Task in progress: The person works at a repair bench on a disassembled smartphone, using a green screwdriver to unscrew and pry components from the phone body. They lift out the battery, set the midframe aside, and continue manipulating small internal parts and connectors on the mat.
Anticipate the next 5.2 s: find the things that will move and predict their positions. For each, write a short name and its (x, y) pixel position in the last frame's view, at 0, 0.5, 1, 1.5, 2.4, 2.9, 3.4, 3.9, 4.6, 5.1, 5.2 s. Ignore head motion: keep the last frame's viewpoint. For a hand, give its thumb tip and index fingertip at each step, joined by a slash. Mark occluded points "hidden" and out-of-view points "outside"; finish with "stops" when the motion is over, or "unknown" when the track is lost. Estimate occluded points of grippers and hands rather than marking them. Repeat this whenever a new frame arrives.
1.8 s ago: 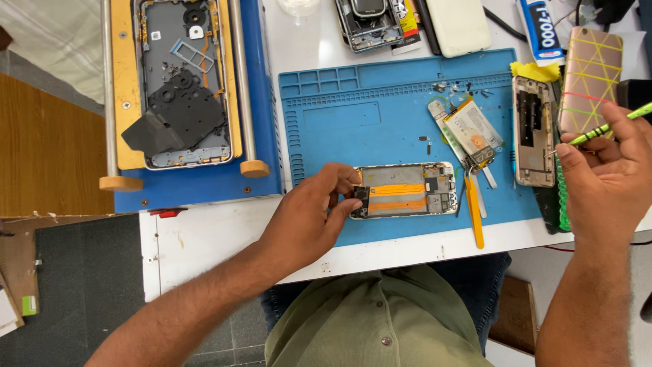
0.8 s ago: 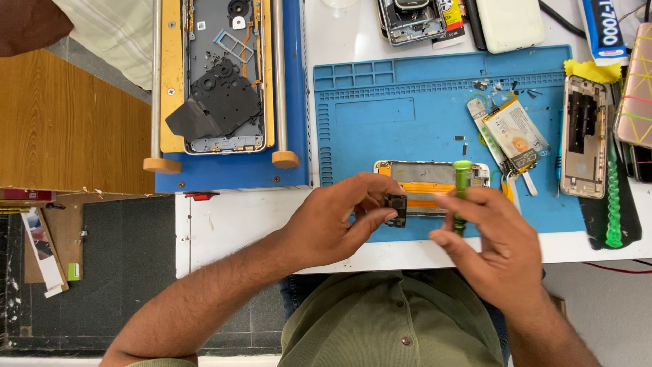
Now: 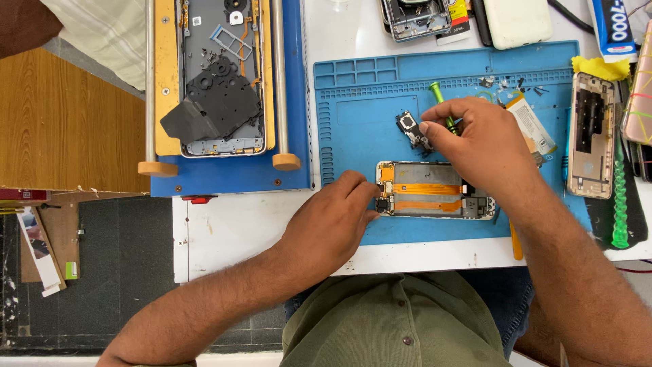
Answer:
green screwdriver: (446, 110) (404, 177) (391, 174) (394, 181) (403, 174) (398, 171) (398, 175) (420, 204) (412, 202) stops
left hand: (375, 218)/(372, 192) (380, 219)/(375, 195) (381, 220)/(374, 200) (379, 220)/(371, 201) (377, 220)/(374, 201) (375, 217)/(377, 200) (376, 216)/(375, 202) (382, 222)/(374, 205) (379, 221)/(372, 203) stops
right hand: (425, 124)/(429, 116) (409, 208)/(401, 198) (398, 206)/(394, 197) (401, 214)/(395, 200) (391, 205)/(398, 192) (391, 204)/(399, 190) (393, 205)/(399, 196) (405, 220)/(406, 204) (398, 219)/(405, 209) stops

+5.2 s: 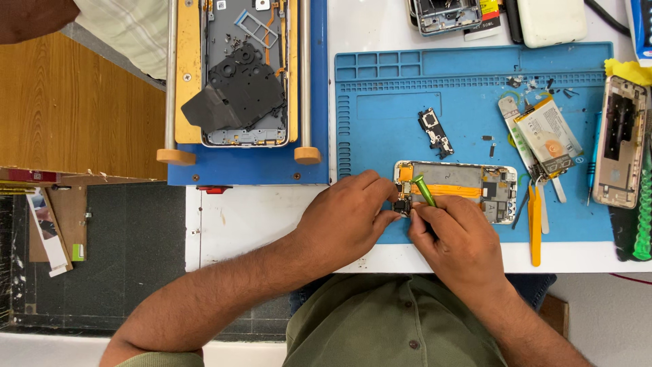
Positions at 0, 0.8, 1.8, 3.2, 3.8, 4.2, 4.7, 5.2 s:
green screwdriver: (430, 201) (434, 203) (426, 200) (446, 191) (449, 185) (449, 189) stops
small circuit board: (403, 200) (406, 205) (412, 211) (420, 193) (421, 190) (423, 193) (424, 199) (424, 200)
small black rubber cover: (400, 206) (404, 210) (404, 211) (413, 189) (415, 189) (418, 194) (418, 200) (418, 202)
left hand: (395, 218)/(389, 196) (398, 222)/(397, 203) (400, 217)/(400, 202) (398, 191)/(411, 178) (400, 190)/(408, 190) (404, 193)/(413, 189) (405, 194)/(413, 193) (405, 199)/(411, 196)
right hand: (414, 218)/(419, 207) (410, 228)/(418, 211) (409, 227)/(416, 213) (419, 208)/(427, 194) (430, 195)/(429, 181) (432, 197)/(431, 185) (433, 201)/(432, 187) (434, 204)/(435, 191)

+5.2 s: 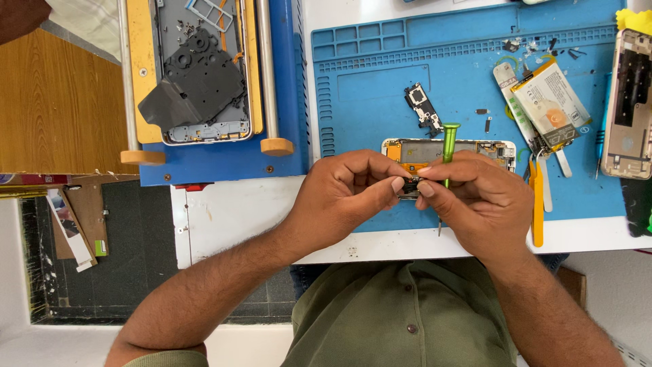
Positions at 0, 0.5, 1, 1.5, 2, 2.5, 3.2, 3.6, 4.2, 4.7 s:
green screwdriver: (446, 173) (448, 163) (453, 163) (451, 165) (449, 167) (448, 171) (456, 170) (458, 175) (450, 181) (462, 170)
small circuit board: (413, 185) (415, 184) (419, 178) (422, 176) (414, 181) (414, 181) (419, 181) (418, 182) (416, 181) (423, 176)
small black rubber cover: (407, 187) (410, 185) (413, 179) (412, 177) (413, 186) (412, 186) (418, 184) (413, 180) (413, 183) (419, 171)
left hand: (394, 184)/(403, 179) (393, 181)/(403, 178) (398, 183)/(407, 174) (396, 178)/(403, 171) (402, 187)/(409, 169) (404, 186)/(409, 171) (408, 187)/(412, 170) (403, 185)/(412, 169) (404, 186)/(413, 166) (407, 186)/(415, 163)
right hand: (428, 187)/(427, 172) (433, 188)/(428, 177) (432, 179)/(434, 164) (427, 190)/(433, 163) (418, 198)/(426, 176) (418, 198)/(426, 181) (423, 194)/(433, 180) (420, 194)/(432, 183) (415, 191)/(424, 184) (428, 190)/(438, 179)

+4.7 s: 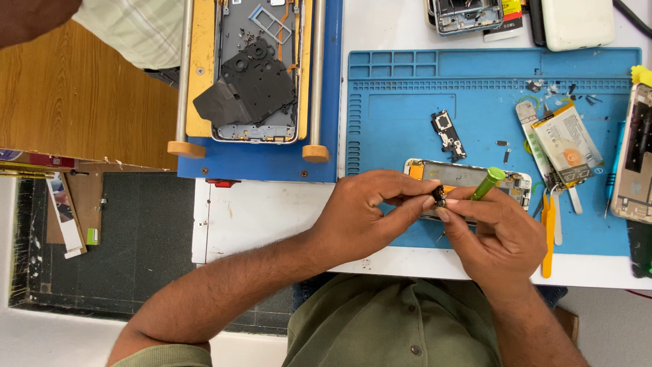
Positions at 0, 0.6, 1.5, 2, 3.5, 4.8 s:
green screwdriver: (478, 196) (469, 201) (473, 194) (470, 195) (477, 186) (482, 176)
small circuit board: (440, 198) (434, 200) (438, 199) (432, 199) (447, 199) (454, 182)
small black rubber cover: (437, 193) (432, 194) (435, 193) (428, 196) (432, 195) (420, 189)
left hand: (425, 205)/(435, 184) (425, 205)/(430, 189) (430, 205)/(434, 189) (422, 201)/(427, 191) (420, 195)/(426, 195) (413, 183)/(411, 191)
right hand: (442, 212)/(453, 202) (435, 212)/(447, 203) (438, 213)/(449, 201) (432, 210)/(444, 199) (460, 203)/(457, 185) (463, 188)/(460, 172)

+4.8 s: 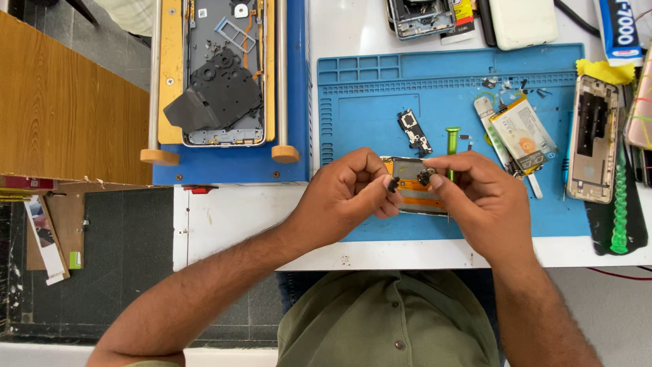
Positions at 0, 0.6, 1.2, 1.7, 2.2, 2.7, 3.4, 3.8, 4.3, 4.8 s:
green screwdriver: (450, 169) (430, 144) (469, 132) stops
small circuit board: (426, 176) (432, 175) (425, 186) (427, 182) (425, 181) (423, 183) (424, 193) (425, 201) (418, 183) (421, 183)
small black rubber cover: (393, 185) (408, 176) (413, 197) (411, 192) (410, 186) (406, 184) (417, 199) (421, 205) (451, 200) (442, 200)
left hand: (386, 180)/(385, 187) (396, 167)/(400, 175) (407, 186)/(409, 184) (404, 186)/(412, 181) (401, 184)/(412, 167) (400, 181)/(407, 176) (408, 194)/(414, 185) (411, 199)/(427, 183) (401, 178)/(407, 176) (403, 177)/(414, 168)
right hand: (435, 182)/(431, 166) (443, 172)/(444, 156) (440, 189)/(438, 173) (447, 185)/(444, 178) (439, 192)/(435, 175) (440, 192)/(431, 175) (425, 205)/(429, 193) (424, 208)/(435, 202) (455, 208)/(458, 203) (446, 209)/(451, 201)

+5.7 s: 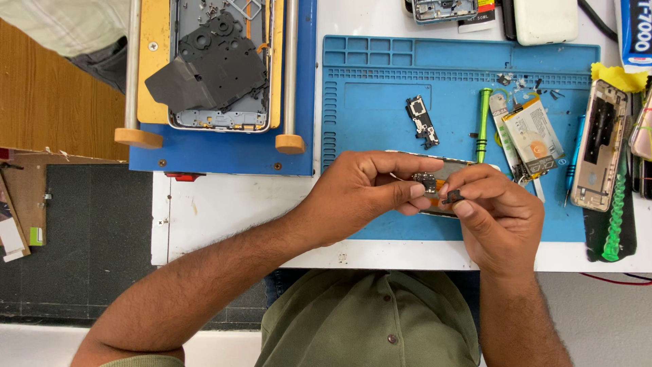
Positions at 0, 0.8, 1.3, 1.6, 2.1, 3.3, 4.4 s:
small circuit board: (426, 183) (429, 191) (430, 192) (428, 188) (426, 187) (422, 197) (412, 179)
small black rubber cover: (453, 196) (445, 195) (441, 196) (445, 192) (435, 195) hidden (415, 184)
left hand: (418, 188)/(437, 166) (417, 188)/(435, 174) (419, 196)/(439, 178) (417, 191)/(434, 172) (412, 190)/(435, 175) (417, 205)/(414, 200) (404, 182)/(420, 165)
right hand: (460, 206)/(461, 200) (456, 203)/(457, 194) (448, 199)/(449, 193) (449, 198)/(451, 192) (442, 200)/(444, 195) (425, 214)/(432, 199) (415, 196)/(419, 191)

